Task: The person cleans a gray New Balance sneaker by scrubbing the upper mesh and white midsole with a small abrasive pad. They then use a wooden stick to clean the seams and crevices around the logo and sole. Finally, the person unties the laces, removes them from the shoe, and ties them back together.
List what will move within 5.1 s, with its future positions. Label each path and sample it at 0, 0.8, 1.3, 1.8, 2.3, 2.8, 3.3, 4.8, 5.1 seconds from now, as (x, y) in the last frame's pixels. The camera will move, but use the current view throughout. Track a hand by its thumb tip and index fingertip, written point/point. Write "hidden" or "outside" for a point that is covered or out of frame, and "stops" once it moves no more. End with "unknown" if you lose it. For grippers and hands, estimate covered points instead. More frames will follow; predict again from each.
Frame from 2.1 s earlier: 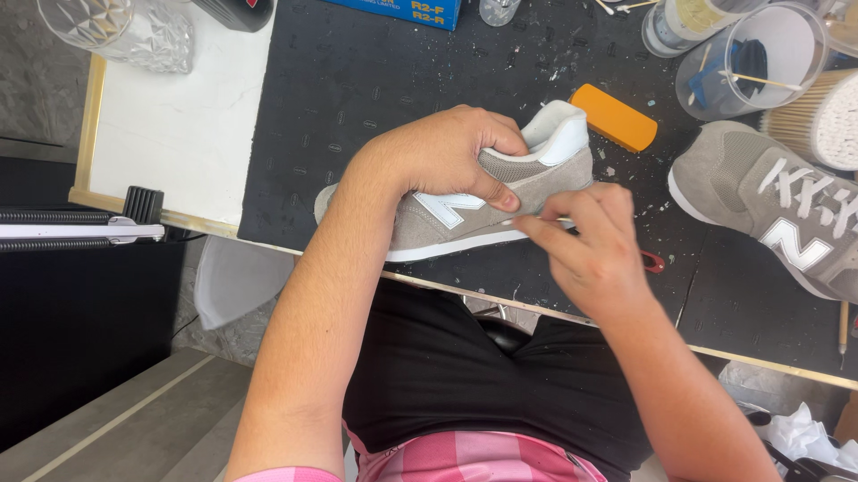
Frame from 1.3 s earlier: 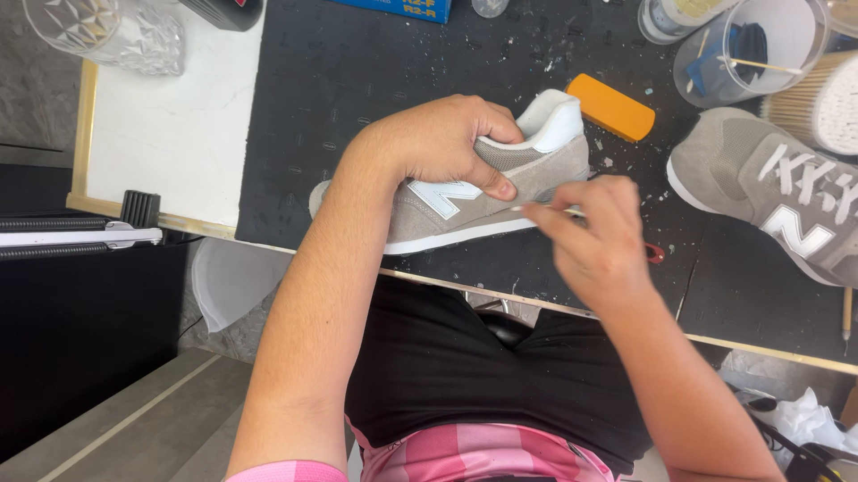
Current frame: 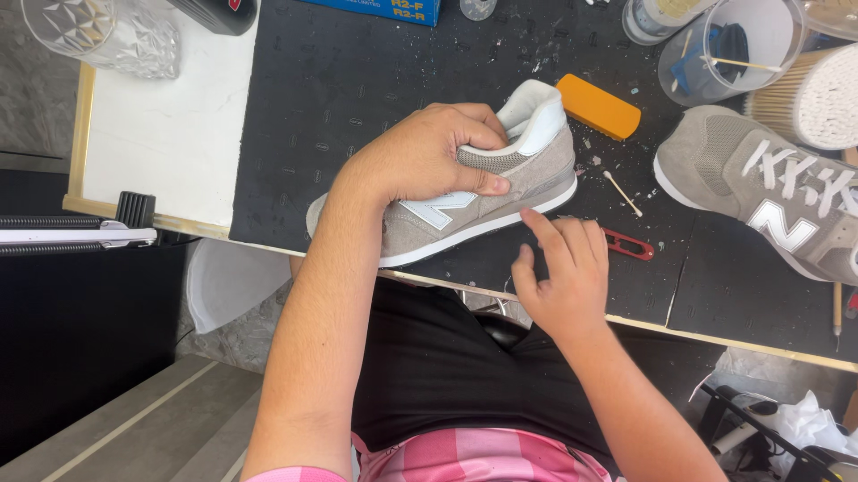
left hand: (507, 195)/(511, 160) (506, 194)/(507, 160) (510, 199)/(510, 164) (512, 197)/(511, 161) (501, 168)/(496, 124) (472, 248)/(453, 139) (472, 248)/(462, 156) (340, 200)/(339, 172) (401, 225)/(359, 174)
right hand: (530, 249)/(529, 212) (526, 248)/(509, 208) (508, 262)/(489, 222) (563, 225)/(615, 181) (494, 247)/(585, 139) (504, 246)/(586, 142) (507, 247)/(587, 145) (513, 238)/(593, 157) (516, 232)/(593, 153)

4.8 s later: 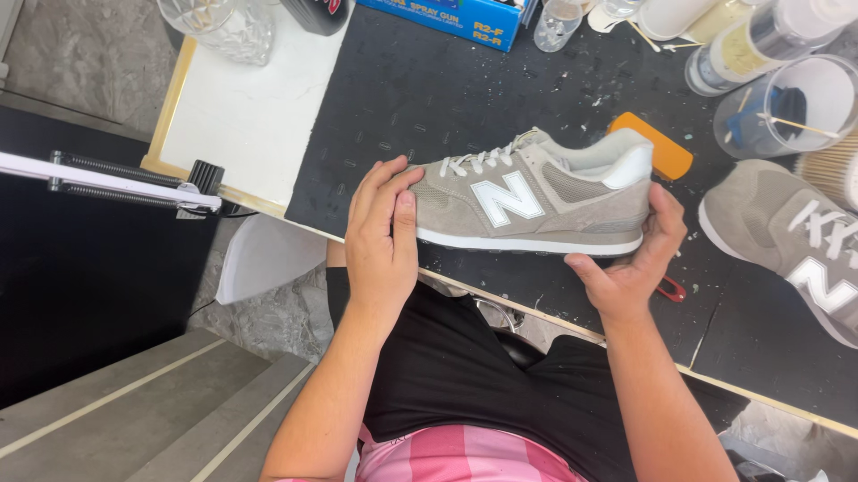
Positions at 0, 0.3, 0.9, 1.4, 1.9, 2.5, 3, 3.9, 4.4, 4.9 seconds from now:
gray New Balance sneaker: (523, 201) (525, 201) (524, 224) (527, 223) (498, 207) (517, 206) (519, 211) (516, 210) (507, 210) (515, 211)
white shoelace: (479, 161) (483, 165) (493, 229) (586, 208) (454, 182) (471, 179) (581, 199) (577, 202) (456, 210) (576, 202)
left hand: (418, 196)/(418, 171) (469, 228)/(440, 175) (513, 259)/(491, 193) (579, 199)/(594, 166) (572, 195)/(564, 180) (595, 190)/(588, 190) (580, 165)/(564, 122) (561, 142)/(552, 138) (564, 196)/(566, 169) (532, 148)/(524, 136)
right hand: (566, 259)/(656, 194) (569, 254)/(658, 190) (578, 249)/(649, 190) (582, 245)/(648, 181) (561, 249)/(631, 186) (569, 249)/(640, 184) (578, 245)/(639, 182) stops

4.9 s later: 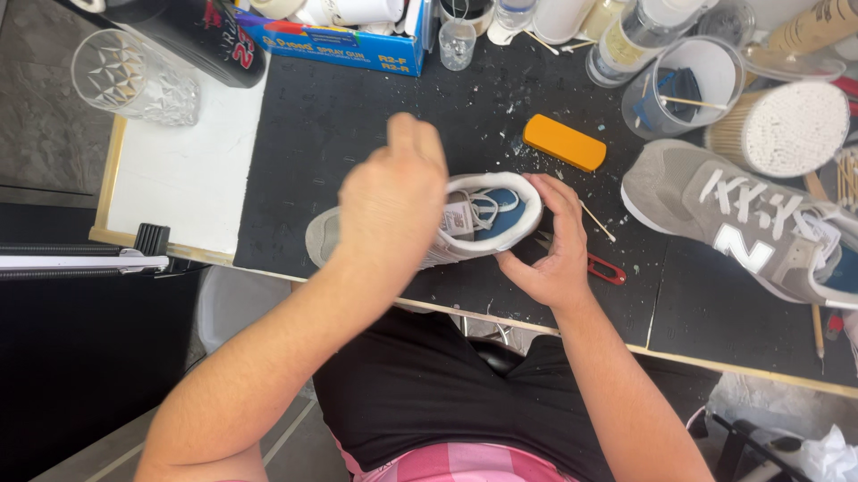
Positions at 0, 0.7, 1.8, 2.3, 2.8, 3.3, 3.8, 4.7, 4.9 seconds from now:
gray New Balance sneaker: (432, 225) (434, 256) (491, 232) (494, 232) (490, 234) (489, 238) (479, 231) stops
white shoelace: (488, 208) (419, 289) (497, 259) (492, 248) (491, 237) (488, 199) (459, 212) (488, 247) (499, 235)
left hand: (429, 165)/(418, 156) (431, 240)/(448, 201) (438, 194)/(457, 169) (484, 171)/(482, 162) (476, 177)/(474, 159) (490, 191)/(486, 176) (362, 194)/(354, 159) (483, 311)/(497, 286) (505, 297)/(524, 270)
right hand: (497, 246)/(532, 180) (510, 233)/(548, 190) (521, 250)/(534, 193) (505, 264)/(519, 204) (500, 262)/(522, 194) (501, 258)/(526, 194) (539, 223)/(537, 211) (552, 266)/(538, 249) (523, 297)/(511, 269)

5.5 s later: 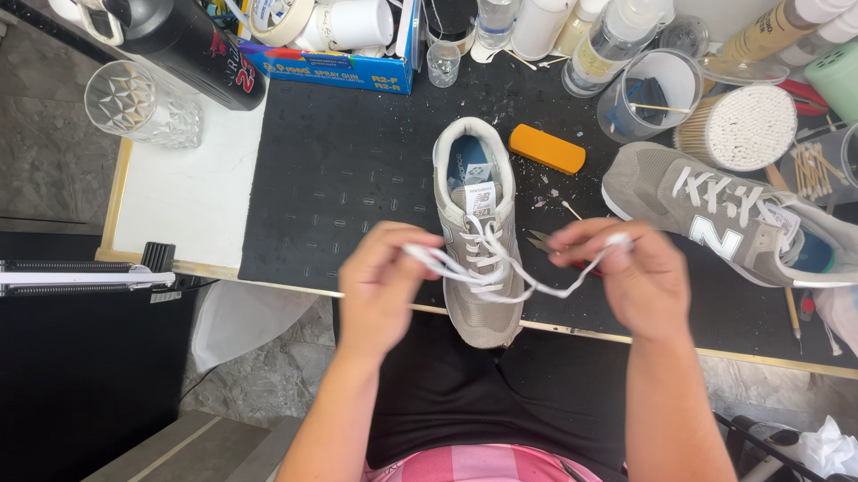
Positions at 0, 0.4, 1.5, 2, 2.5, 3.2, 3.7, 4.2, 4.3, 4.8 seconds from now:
white shoelace: (491, 261) (478, 240) (488, 245) (477, 252) (480, 248) (475, 249) (473, 249) (477, 252) (478, 253) (468, 241)
left hand: (417, 251)/(428, 240) (213, 242)/(233, 240) (451, 221)/(452, 195) (463, 245)/(456, 217) (460, 238)/(450, 224) (457, 236)/(450, 223) (451, 235)/(448, 206) (451, 234)/(435, 206) (446, 235)/(429, 215) (343, 237)/(319, 242)
right hand: (617, 249)/(597, 248) (711, 205)/(714, 196) (532, 211)/(537, 201) (500, 244)/(483, 225) (524, 219)/(504, 216) (475, 221)/(474, 211) (465, 226)/(468, 213) stops

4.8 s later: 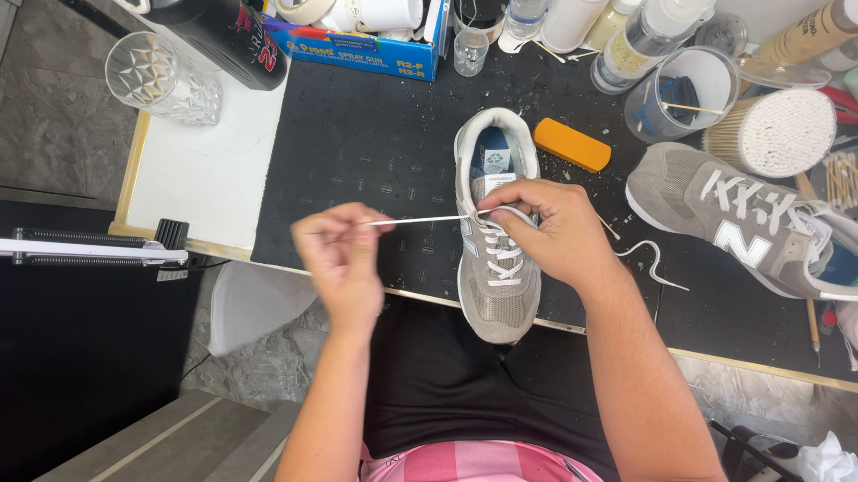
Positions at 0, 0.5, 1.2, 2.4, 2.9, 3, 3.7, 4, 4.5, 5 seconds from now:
white shoelace: (491, 234) (492, 236) (504, 239) (507, 239) (513, 234) (510, 234) (498, 223) (488, 219) (516, 242) (504, 234)
left hand: (364, 224)/(340, 227) (257, 227)/(252, 220) (410, 231)/(409, 232) (473, 216)/(470, 203) (498, 223)/(502, 212) (500, 221)/(501, 207) (429, 189)/(424, 201) (389, 168)/(385, 171) (535, 203)/(535, 182) (508, 199)/(503, 188)
right hand: (494, 220)/(486, 204) (516, 203)/(505, 187) (545, 200)/(534, 203) (527, 226)/(538, 220) (555, 209)/(561, 197) (584, 213)/(598, 197) (626, 248)/(626, 245) (554, 218)/(536, 203) (544, 208)/(551, 191) (520, 205)/(518, 191)

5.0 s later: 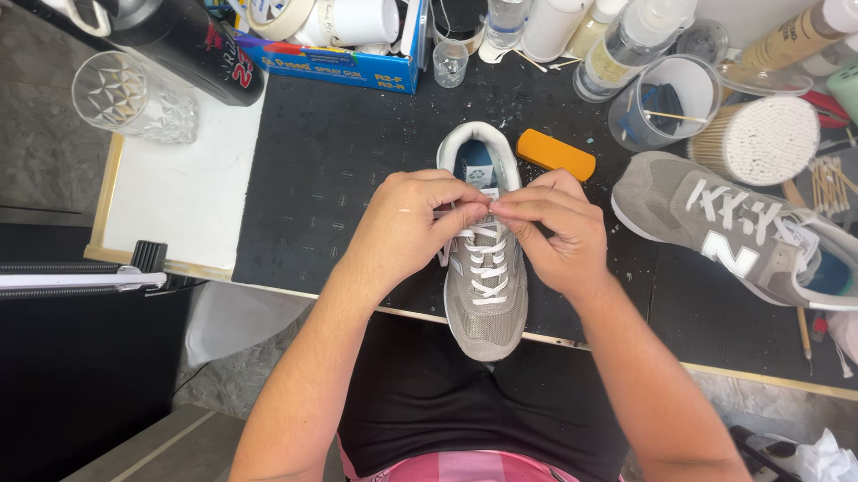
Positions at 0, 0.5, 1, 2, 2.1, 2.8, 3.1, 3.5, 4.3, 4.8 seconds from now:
white shoelace: (484, 249) (493, 256) (492, 258) (496, 263) (497, 256) (506, 245) (506, 246) (505, 254) (495, 255) (496, 252)
left hand: (485, 214)/(480, 202) (504, 216)/(501, 212) (507, 212)/(502, 214) (516, 224)/(512, 222) (520, 225)/(514, 222) (524, 182)/(517, 207) (515, 197)/(517, 207) (516, 230)/(513, 221) (466, 243)/(455, 251) (463, 235)/(459, 254)
right hand: (500, 218)/(497, 205) (524, 224)/(520, 208) (523, 229)/(531, 215) (516, 246)/(533, 220) (525, 238)/(536, 222) (857, 257)/(851, 263) outside (539, 244)/(555, 227) (538, 239)/(543, 238) (547, 247)/(545, 247)

